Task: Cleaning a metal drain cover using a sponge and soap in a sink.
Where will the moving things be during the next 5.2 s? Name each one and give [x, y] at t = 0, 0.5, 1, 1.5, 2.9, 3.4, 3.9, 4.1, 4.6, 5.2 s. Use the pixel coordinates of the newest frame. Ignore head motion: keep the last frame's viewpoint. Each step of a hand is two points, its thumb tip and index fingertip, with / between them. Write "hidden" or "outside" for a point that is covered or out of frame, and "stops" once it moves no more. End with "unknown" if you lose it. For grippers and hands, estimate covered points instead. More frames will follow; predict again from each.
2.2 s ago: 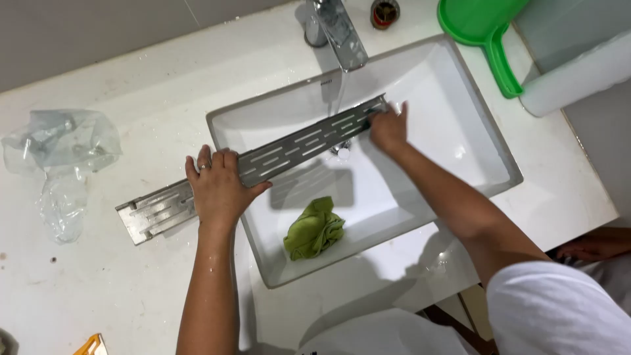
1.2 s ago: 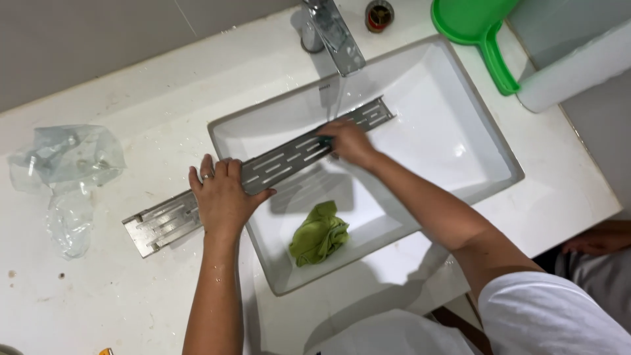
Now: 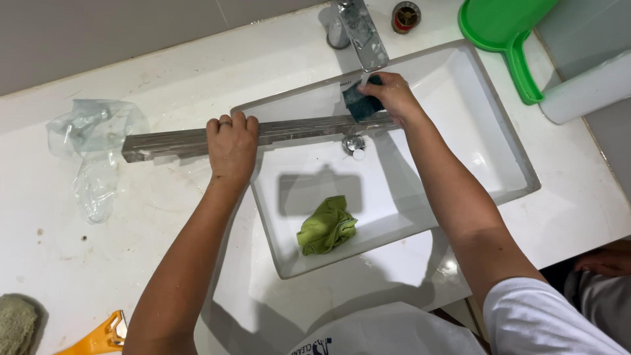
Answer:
long slotted metal drain cover: [266, 133] [273, 145] [279, 142] [274, 143] [281, 141] [279, 146] [282, 152] [284, 160] stops
dark green scouring sponge: [362, 100] [297, 139] [310, 135] [369, 126] [394, 119] [315, 121] [315, 144] [366, 128] [382, 101] [401, 125]
white soap bottle with red cap: [590, 90] [590, 90] [590, 90] [590, 90] [590, 90] [590, 90] [590, 90] [590, 90] outside [481, 81]
left hand: [239, 137]/[245, 129] [281, 168]/[256, 125] [287, 167]/[257, 132] [289, 166]/[260, 132] [291, 165]/[260, 132] [310, 164]/[287, 110] [327, 157]/[308, 108] [363, 138]/[355, 134] [379, 92]/[380, 85] [389, 111]/[400, 112]
right hand: [361, 88]/[359, 86] [285, 176]/[288, 138] [303, 160]/[312, 127] [369, 126]/[359, 121] [390, 122]/[384, 114] [317, 136]/[315, 119] [322, 142]/[314, 135] [385, 124]/[386, 109] [619, 97]/outside [508, 64]/[487, 62]

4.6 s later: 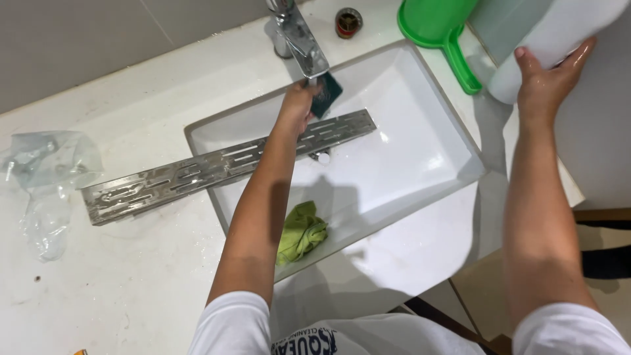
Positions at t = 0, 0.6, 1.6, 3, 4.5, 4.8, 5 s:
dark green scouring sponge: [325, 94] [347, 114] [354, 90] hidden [340, 118] [282, 137] [342, 106]
white soap bottle with red cap: [552, 41] [389, 60] [442, 69] [476, 67] stops
left hand: [320, 85]/[321, 79] [332, 102]/[344, 102] [339, 80]/[352, 79] [188, 118]/[176, 113] [212, 114]/[184, 81] outside [326, 15]/outside
right hand: [520, 62]/[582, 30] [417, 43]/[400, 44] [441, 86]/[436, 63] [198, 175]/[194, 144] [309, 134]/[318, 113] [280, 154]/[291, 123] [320, 110]/[346, 96]

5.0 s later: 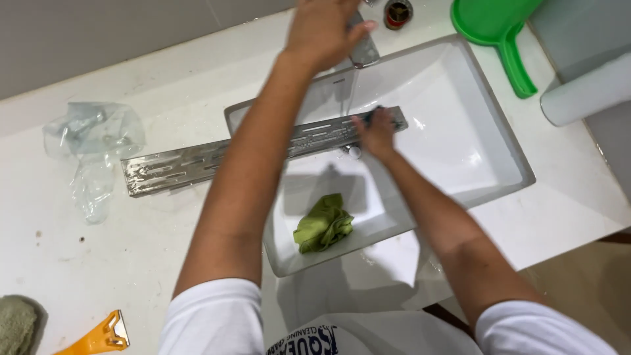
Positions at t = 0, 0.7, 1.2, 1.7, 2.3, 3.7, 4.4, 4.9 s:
long slotted metal drain cover: [292, 142] [266, 147] [269, 139] [275, 134] [265, 134] [285, 127] [284, 127] [289, 125]
dark green scouring sponge: [375, 117] [216, 159] [155, 165] [140, 170] [240, 143] [190, 166] [195, 169] [126, 177]
left hand: [375, 27]/[359, 3] [130, 165]/[136, 169] [114, 172]/[134, 173] [106, 180]/[144, 166] [109, 183]/[139, 166] [118, 180]/[151, 167] [115, 180]/[149, 167] [114, 181]/[157, 165]
right hand: [352, 119]/[380, 107] [217, 183]/[221, 144] [145, 197]/[141, 160] [140, 198]/[126, 166] [238, 154]/[236, 135] [195, 178]/[173, 172] [204, 184]/[183, 177] [147, 195]/[122, 188]

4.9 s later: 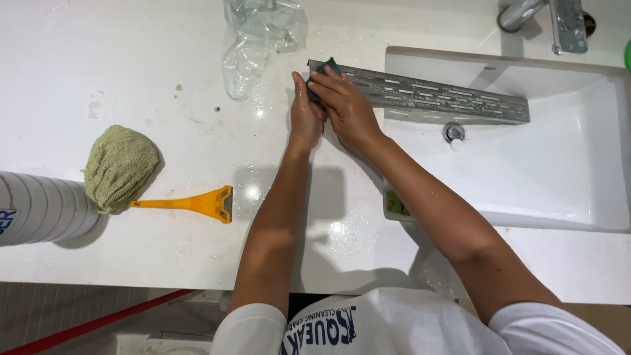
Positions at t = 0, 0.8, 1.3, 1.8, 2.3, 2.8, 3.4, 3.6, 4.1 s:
dark green scouring sponge: [323, 78] [320, 72] [333, 92] [327, 67] [328, 86] [354, 77] [358, 82] [327, 75] [368, 74]
right hand: [328, 103]/[315, 86] [319, 95]/[301, 78] [333, 108]/[320, 90] [327, 85]/[315, 66] [325, 103]/[310, 82] [344, 95]/[330, 79] [351, 106]/[339, 88] [333, 99]/[315, 79] [362, 94]/[349, 76]

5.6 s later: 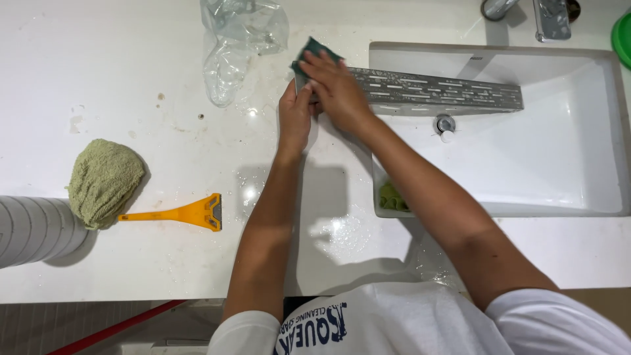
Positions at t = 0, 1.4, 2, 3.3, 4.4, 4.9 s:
dark green scouring sponge: [315, 60] [461, 90] [406, 84] [484, 93] [467, 91] [439, 98]
left hand: [305, 81]/[315, 73] [303, 82]/[311, 75] [301, 77]/[316, 71] [301, 84]/[281, 76] [425, 112]/[397, 68] [425, 110]/[397, 68]
right hand: [313, 82]/[300, 64] [444, 110]/[447, 87] [401, 114]/[386, 98] [459, 97]/[466, 88] [465, 110]/[474, 89] [431, 110]/[436, 91]

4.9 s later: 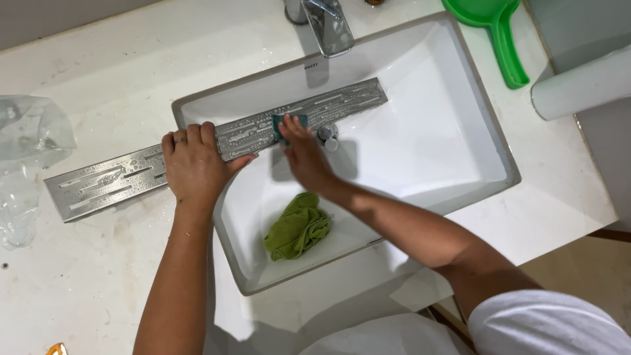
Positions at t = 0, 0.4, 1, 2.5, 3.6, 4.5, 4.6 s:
long slotted metal drain cover: [227, 144] [226, 146] [215, 152] [213, 150] [214, 150] [214, 148] [217, 145]
dark green scouring sponge: [289, 127] [297, 111] [370, 86] [362, 96] [306, 108] [321, 102] [364, 95]
left hand: [256, 163]/[205, 133] [265, 158]/[216, 116] [290, 147]/[253, 115] [290, 148]/[252, 116] [288, 149]/[249, 116] [289, 148]/[248, 109] [279, 154]/[232, 101]
right hand: [286, 143]/[285, 121] [304, 130]/[297, 113] [368, 95]/[366, 81] [356, 115]/[358, 90] [309, 125]/[301, 106] [323, 117]/[317, 95] [360, 106]/[361, 88]

